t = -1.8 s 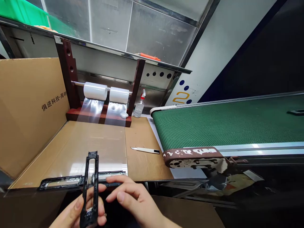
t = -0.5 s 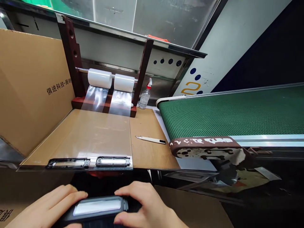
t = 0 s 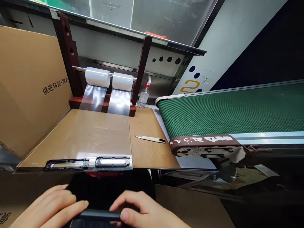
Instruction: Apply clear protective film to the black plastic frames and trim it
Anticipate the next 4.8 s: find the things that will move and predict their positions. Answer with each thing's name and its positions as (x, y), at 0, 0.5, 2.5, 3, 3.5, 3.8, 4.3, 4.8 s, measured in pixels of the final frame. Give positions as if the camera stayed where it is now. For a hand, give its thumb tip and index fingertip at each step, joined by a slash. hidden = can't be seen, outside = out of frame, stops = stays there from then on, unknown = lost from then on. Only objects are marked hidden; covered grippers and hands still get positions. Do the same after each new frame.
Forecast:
black plastic frame: (95, 218) (90, 157) (77, 150) stops
silver utility knife: (151, 139) (151, 139) (151, 139) (149, 143) (148, 141) (121, 145) (79, 155) (76, 156)
right hand: (119, 222)/(113, 214) (98, 171)/(99, 159) (102, 146)/(102, 136) (158, 144)/(155, 141) (154, 145)/(150, 144) (126, 151)/(121, 145) (88, 158)/(82, 152) (89, 156)/(84, 152)

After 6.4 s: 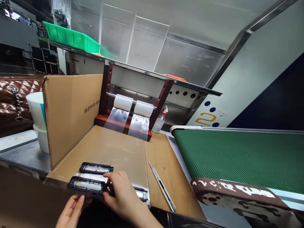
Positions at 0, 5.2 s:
right hand: (106, 194)/(103, 178) (111, 191)/(109, 175)

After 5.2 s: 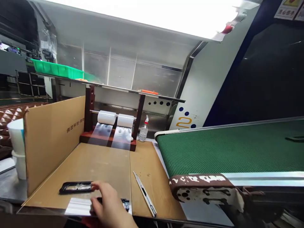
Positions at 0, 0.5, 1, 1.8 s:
black plastic frame: (77, 187) (79, 185) (81, 183) (79, 185)
right hand: (92, 207)/(91, 190) (88, 196)/(87, 175) (89, 187)/(87, 174) (91, 184)/(88, 173)

